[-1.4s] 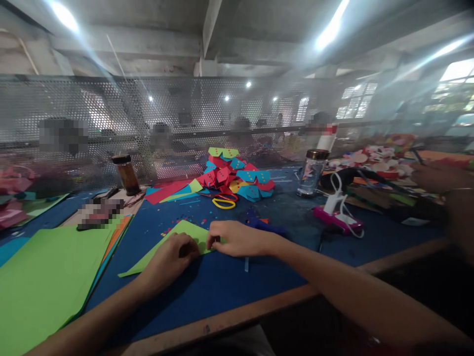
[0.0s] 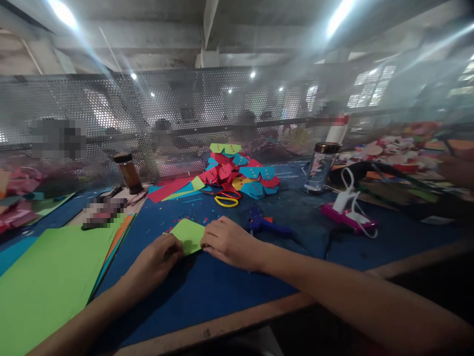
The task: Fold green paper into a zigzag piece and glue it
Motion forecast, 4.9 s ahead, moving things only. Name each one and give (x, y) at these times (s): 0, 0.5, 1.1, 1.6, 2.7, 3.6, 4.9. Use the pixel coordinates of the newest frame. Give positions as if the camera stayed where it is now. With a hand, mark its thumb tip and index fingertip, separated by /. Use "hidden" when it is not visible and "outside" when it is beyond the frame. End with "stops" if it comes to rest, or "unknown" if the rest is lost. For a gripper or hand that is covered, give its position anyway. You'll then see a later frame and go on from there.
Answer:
left hand: (180, 251)/(180, 258) (181, 255)/(184, 261) (180, 256)/(185, 261) (175, 256)/(177, 263) (169, 252)/(162, 259) (161, 253)/(157, 257) (160, 254)/(154, 259)
right hand: (205, 250)/(203, 247) (207, 253)/(207, 253) (206, 253)/(206, 253) (206, 252)/(208, 252) (207, 249)/(212, 247) (208, 248)/(214, 247) (227, 245)/(227, 245)

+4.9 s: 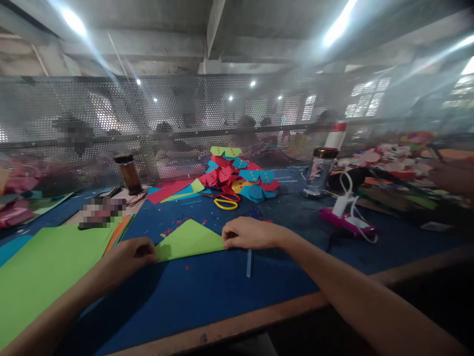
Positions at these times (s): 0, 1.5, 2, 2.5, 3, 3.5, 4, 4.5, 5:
left hand: (158, 255)/(151, 260) (158, 254)/(149, 260) (157, 255)/(149, 260) (156, 255)/(148, 260) (156, 255)/(149, 260) (155, 255)/(147, 260) (155, 255)/(154, 258) (178, 256)/(175, 259) (183, 253)/(177, 259)

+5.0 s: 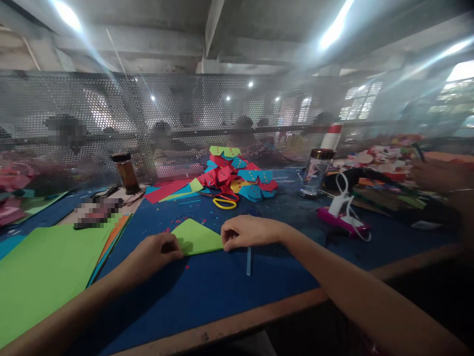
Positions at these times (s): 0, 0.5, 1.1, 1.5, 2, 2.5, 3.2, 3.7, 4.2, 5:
left hand: (183, 253)/(176, 258) (182, 253)/(177, 258) (181, 250)/(177, 257) (181, 251)/(176, 257) (181, 252)/(176, 252) (179, 251)/(188, 256) (180, 251)/(194, 257) (181, 251)/(194, 257) (179, 253)/(198, 255) (180, 253)/(198, 255)
right hand: (226, 251)/(226, 247) (196, 251)/(201, 250) (197, 252)/(203, 250) (197, 254)/(203, 249) (197, 253)/(203, 250) (198, 251)/(202, 249) (199, 253)/(204, 249) (203, 254)/(208, 250) (206, 255)/(211, 248) (218, 252)/(220, 247)

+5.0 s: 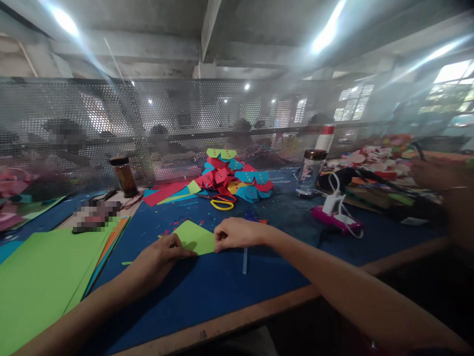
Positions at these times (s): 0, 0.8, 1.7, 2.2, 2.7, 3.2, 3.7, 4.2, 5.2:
right hand: (216, 252)/(218, 247) (228, 246)/(228, 247) (232, 247)/(230, 245) (229, 245)/(225, 246) (209, 251)/(214, 247) (213, 251)/(217, 247) (221, 248)/(220, 246) (218, 250)/(219, 246) (237, 248)/(226, 246)

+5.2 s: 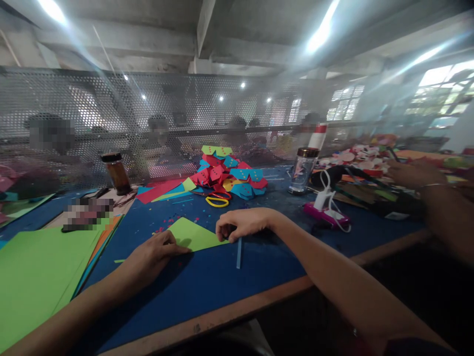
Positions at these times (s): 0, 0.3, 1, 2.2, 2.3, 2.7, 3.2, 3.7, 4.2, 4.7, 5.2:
left hand: (173, 250)/(191, 251) (174, 249)/(191, 252) (173, 250)/(191, 252) (169, 252)/(171, 248) (167, 253)/(168, 248) (164, 253)/(164, 250) (162, 253)/(158, 255) (156, 253)/(150, 256) (151, 254)/(146, 256) (146, 256)/(142, 258) (141, 258)/(137, 259)
right hand: (232, 243)/(221, 242) (234, 242)/(222, 243) (200, 248)/(198, 245) (192, 250)/(195, 244) stops

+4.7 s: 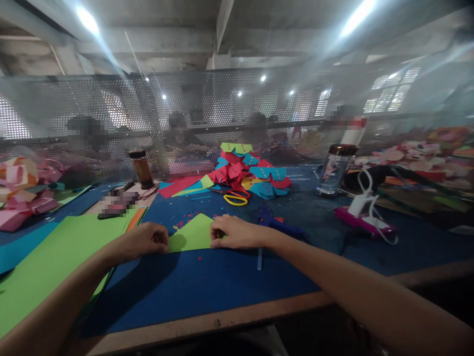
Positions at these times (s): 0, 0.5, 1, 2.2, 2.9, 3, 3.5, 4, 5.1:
left hand: (168, 249)/(164, 250) (163, 250)/(160, 250) (158, 249)/(154, 249) (151, 252)/(148, 251) (180, 246)/(174, 249) (180, 246)/(172, 250) (182, 246)/(180, 247) (184, 247)/(189, 254) (188, 247)/(185, 248)

